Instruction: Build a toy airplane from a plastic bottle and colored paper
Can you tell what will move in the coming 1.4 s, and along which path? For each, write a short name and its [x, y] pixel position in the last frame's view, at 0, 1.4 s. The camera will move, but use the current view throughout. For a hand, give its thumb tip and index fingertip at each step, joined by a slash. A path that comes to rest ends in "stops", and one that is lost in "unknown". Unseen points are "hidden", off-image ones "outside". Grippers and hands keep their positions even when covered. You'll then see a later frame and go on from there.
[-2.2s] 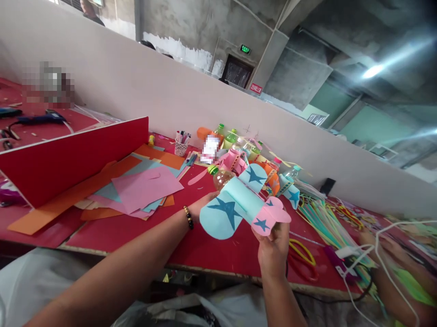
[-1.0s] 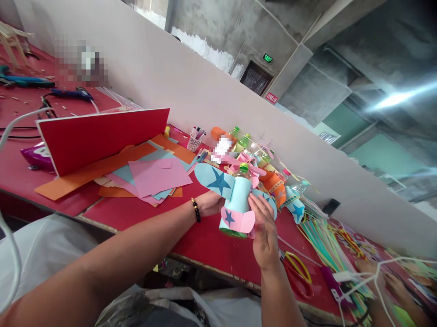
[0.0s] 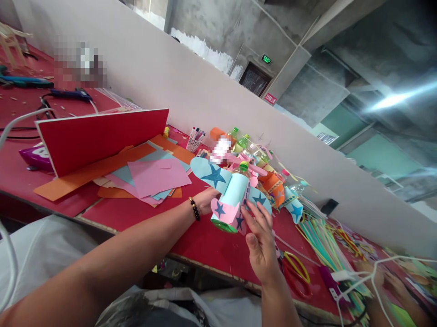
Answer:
left hand: [234, 191]/[240, 190] [229, 187]/[227, 188]
right hand: [249, 235]/[243, 209] [237, 225]/[247, 214]

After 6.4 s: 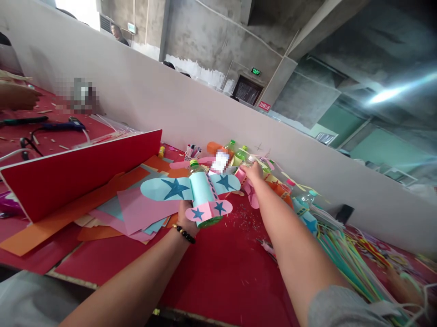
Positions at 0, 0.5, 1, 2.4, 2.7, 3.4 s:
pink bottle airplane with red stars: [246, 184] [242, 212] [239, 210] [268, 210] [289, 210] [291, 213]
right hand: [241, 166]/[250, 163] [230, 191]/[232, 187] [256, 194]/[252, 186] [275, 239]/[295, 225] [291, 240]/[318, 229] [294, 243]/[320, 232]

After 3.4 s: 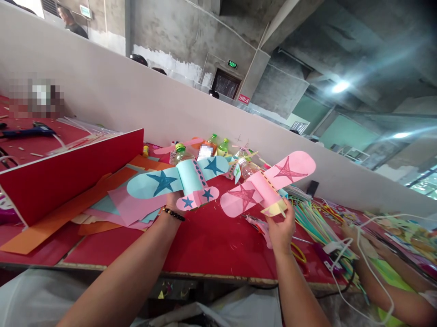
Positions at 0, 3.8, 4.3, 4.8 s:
blue bottle airplane with blue stars and pink tail: [190, 178] hidden hidden [219, 197]
pink bottle airplane with red stars: [264, 188] [234, 177] [248, 179] [248, 179]
right hand: [267, 210]/[284, 198] [231, 164]/[237, 167] [227, 154]/[231, 145] [233, 168]/[234, 164]

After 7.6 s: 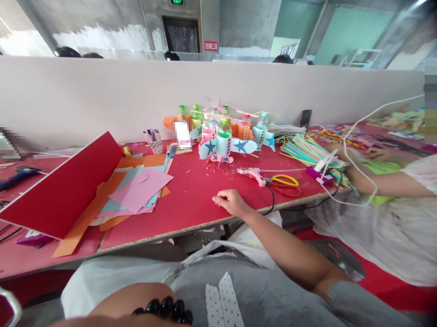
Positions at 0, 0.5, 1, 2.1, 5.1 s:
right hand: [213, 198]/[218, 206] [213, 202]/[219, 207] [238, 168]/[237, 171] [224, 108]/[226, 105] [203, 115]/[200, 114]

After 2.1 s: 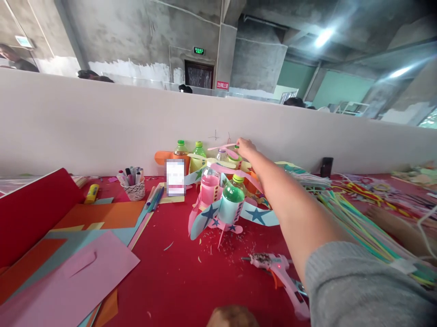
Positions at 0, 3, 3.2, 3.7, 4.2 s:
pink bottle airplane with red stars: [209, 190] [209, 190] [209, 190] [208, 193] [234, 186]
right hand: [234, 149]/[236, 145] [206, 159]/[203, 157] [209, 155]/[212, 159] [210, 171]/[208, 165] [238, 165]/[236, 159]

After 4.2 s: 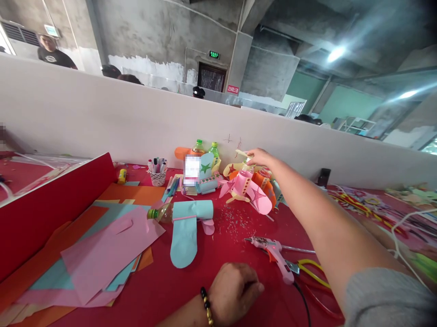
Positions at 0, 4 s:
pink bottle airplane with red stars: [242, 183] [236, 192]
light blue bottle airplane with green stars: [208, 184] [220, 171]
right hand: [247, 165]/[246, 160] [224, 165]/[224, 164]

